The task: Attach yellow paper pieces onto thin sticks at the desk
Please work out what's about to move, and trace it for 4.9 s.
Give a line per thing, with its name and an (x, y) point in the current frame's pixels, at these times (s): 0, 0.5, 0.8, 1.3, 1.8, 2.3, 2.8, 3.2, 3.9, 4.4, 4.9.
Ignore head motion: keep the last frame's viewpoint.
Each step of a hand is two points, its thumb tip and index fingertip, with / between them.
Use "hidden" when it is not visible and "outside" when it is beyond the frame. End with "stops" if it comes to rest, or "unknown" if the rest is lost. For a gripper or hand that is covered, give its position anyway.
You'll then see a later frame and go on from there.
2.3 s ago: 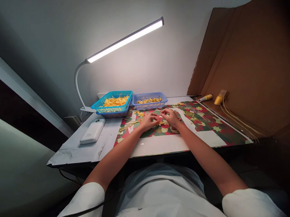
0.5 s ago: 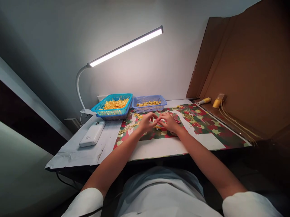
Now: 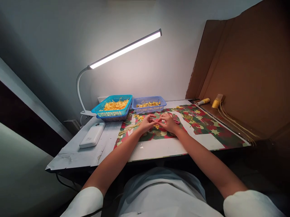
left hand: (159, 122)/(156, 118) (158, 121)/(154, 116) (157, 125)/(156, 120) (158, 124)/(155, 123) stops

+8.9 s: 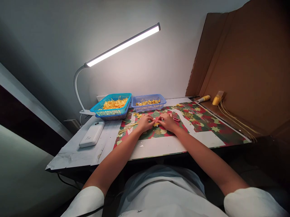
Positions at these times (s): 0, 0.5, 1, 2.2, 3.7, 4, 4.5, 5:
right hand: (157, 121)/(158, 122) (157, 120)/(159, 122) (157, 120)/(159, 122) (158, 120)/(159, 122) (160, 119)/(160, 120) (160, 118)/(160, 120) stops

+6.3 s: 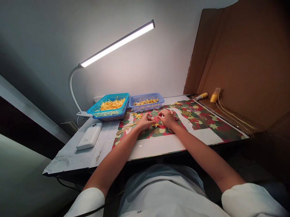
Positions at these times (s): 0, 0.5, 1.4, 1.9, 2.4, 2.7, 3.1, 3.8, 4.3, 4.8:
thin stick with yellow paper pieces: (155, 125) (155, 125) (152, 123) (152, 117) (154, 116) stops
left hand: (157, 122)/(151, 117) (156, 122)/(152, 118) (151, 121)/(148, 124) (154, 117)/(151, 121) (153, 118)/(152, 121) (153, 117)/(151, 122) (153, 116)/(151, 121) (154, 116)/(151, 121) stops
right hand: (158, 116)/(159, 118) (159, 116)/(159, 118) (155, 122)/(159, 125) (156, 116)/(156, 118) (156, 117)/(157, 120) (158, 117)/(160, 120) (157, 116)/(160, 120) (157, 116)/(159, 120) (157, 116)/(158, 118) (159, 118)/(162, 119)

